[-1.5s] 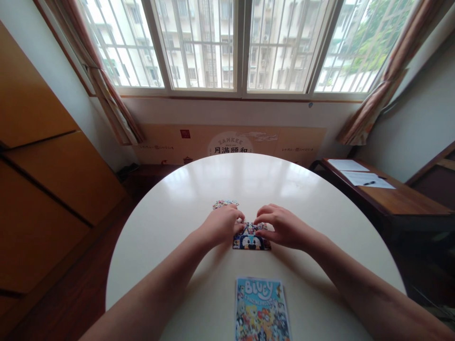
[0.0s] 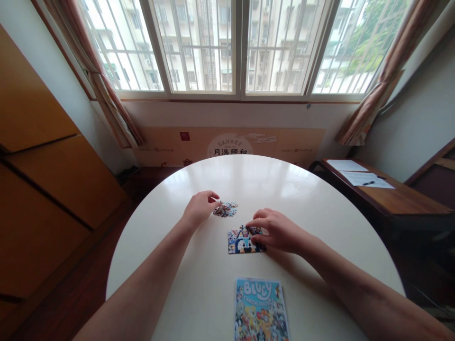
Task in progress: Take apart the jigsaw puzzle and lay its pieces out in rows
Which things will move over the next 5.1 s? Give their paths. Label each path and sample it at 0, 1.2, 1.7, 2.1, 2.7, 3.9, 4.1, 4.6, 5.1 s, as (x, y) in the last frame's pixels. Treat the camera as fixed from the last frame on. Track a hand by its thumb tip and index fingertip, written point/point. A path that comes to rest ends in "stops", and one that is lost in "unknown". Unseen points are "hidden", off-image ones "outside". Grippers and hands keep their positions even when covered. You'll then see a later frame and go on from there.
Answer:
left hand: (219, 203)/(219, 201) (240, 227)/(243, 226) (219, 203)/(219, 204) (228, 204)/(230, 205) (247, 228)/(250, 225) (219, 200)/(220, 201) (219, 201)/(219, 202) (244, 227)/(238, 227) (247, 233)/(237, 232)
right hand: (253, 239)/(246, 229) (257, 238)/(249, 232) (256, 238)/(249, 232) (256, 237)/(249, 231) (262, 234)/(254, 230) (261, 236)/(253, 234) (261, 236)/(254, 234) (257, 229)/(253, 226) (257, 232)/(252, 228)

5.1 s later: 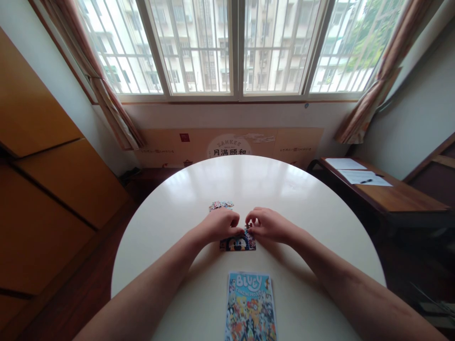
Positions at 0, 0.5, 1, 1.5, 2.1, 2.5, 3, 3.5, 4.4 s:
Bluey jigsaw puzzle section: (238, 241) (238, 240) (238, 240) (240, 238) (251, 236) (251, 236) (250, 237) (250, 237) (246, 237)
pale jigsaw piece: (249, 225) (249, 218) (235, 210) (217, 206) hidden hidden hidden hidden hidden
multicolored jigsaw piece: hidden hidden hidden hidden (237, 228) (236, 229) (235, 228) (235, 227) (228, 212)
left hand: (242, 231)/(232, 230) (241, 225)/(239, 220) (230, 211)/(233, 210) (220, 206)/(223, 205) (230, 218)/(233, 220) (237, 230)/(239, 229) (236, 230)/(237, 227) (234, 226)/(235, 225) (226, 214)/(225, 214)
right hand: (252, 230)/(247, 227) (250, 218)/(247, 215) (252, 212)/(246, 205) (247, 248)/(242, 246) (258, 239)/(250, 238) (255, 239)/(245, 236) (254, 241)/(245, 237) (254, 240)/(244, 236) (250, 236)/(243, 229)

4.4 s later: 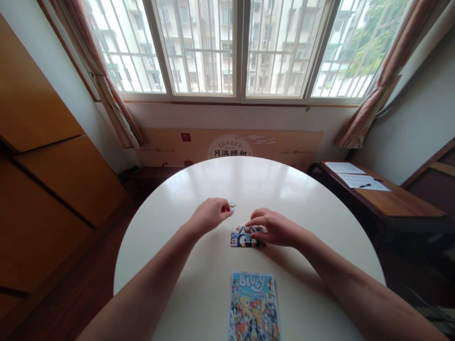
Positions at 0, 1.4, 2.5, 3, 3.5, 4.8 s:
dark patterned jigsaw piece: hidden hidden (242, 229) (239, 224) (210, 207) hidden
left hand: (229, 214)/(228, 214) (215, 209)/(215, 210) (240, 230)/(242, 227) (236, 221)/(239, 221) (210, 205)/(207, 205) (245, 231)/(246, 229)

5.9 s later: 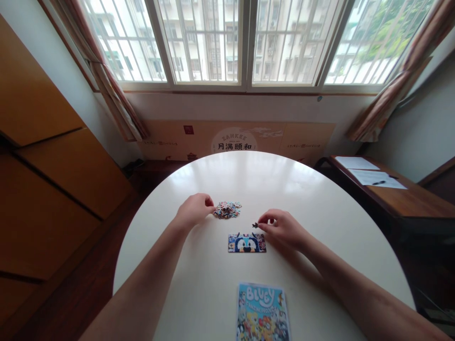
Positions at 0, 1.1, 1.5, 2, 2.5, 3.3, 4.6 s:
dark blue jigsaw piece: (255, 224) (221, 200) hidden hidden hidden hidden hidden
multicolored jigsaw piece: hidden hidden (231, 238) (231, 237) (231, 239) (213, 204) hidden
left hand: (214, 209)/(212, 210) (219, 200)/(217, 207) (212, 204)/(209, 210) (229, 234)/(230, 235) (228, 242)/(230, 243) (212, 205)/(211, 206) (230, 218)/(232, 219)
right hand: (260, 225)/(259, 227) (263, 214)/(259, 214) (265, 218)/(260, 219) (254, 249)/(244, 242) (248, 254)/(238, 252) (249, 252)/(242, 251) (254, 254)/(245, 253)

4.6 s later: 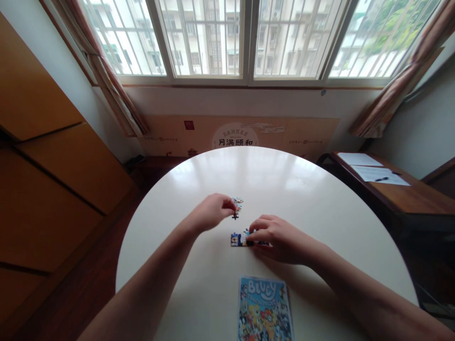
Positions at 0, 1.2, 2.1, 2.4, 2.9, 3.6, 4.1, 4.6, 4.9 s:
blue and white jigsaw piece: hidden hidden hidden (248, 230) (250, 229) (236, 205) (217, 199) hidden hidden
left hand: (232, 212)/(234, 214) (244, 235)/(245, 233) (214, 198)/(214, 198) (215, 196)/(214, 198) (248, 231)/(248, 229) (233, 207)/(234, 208) (218, 197)/(216, 198) (240, 231)/(229, 230) (239, 241)/(230, 234)
right hand: (256, 248)/(247, 247) (262, 246)/(253, 247) (258, 245)/(249, 243) (263, 241)/(255, 242) (264, 244)/(255, 245) (264, 245)/(256, 245) (263, 244)/(255, 245) (256, 229)/(253, 226) (256, 233)/(254, 232)

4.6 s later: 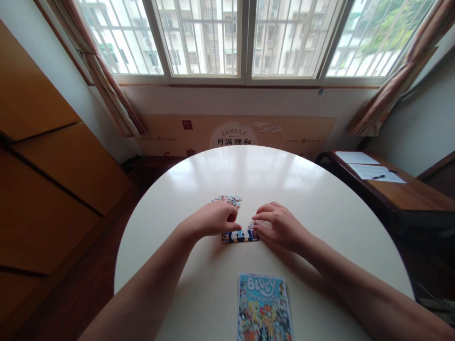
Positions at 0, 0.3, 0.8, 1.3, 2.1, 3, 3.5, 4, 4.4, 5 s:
Bluey jigsaw puzzle section: (240, 236) (241, 237) (242, 237) (242, 238) (241, 237) (249, 231) stops
pale purple jigsaw piece: (253, 226) (252, 229) (253, 229) (256, 227) (223, 197) hidden hidden hidden hidden hidden
left hand: (239, 229)/(228, 228) (237, 239)/(228, 232) (238, 240)/(229, 232) (237, 239)/(229, 233) (223, 196)/(222, 200) (236, 225)/(236, 223) (237, 230)/(241, 230) (237, 232)/(242, 228) (237, 233)/(240, 229) (238, 234)/(239, 231)
right hand: (255, 227)/(252, 224) (255, 231)/(252, 230) (255, 232)/(250, 230) (261, 229)/(254, 228) (257, 221)/(252, 215) (261, 240)/(256, 245) (259, 240)/(248, 237) stops

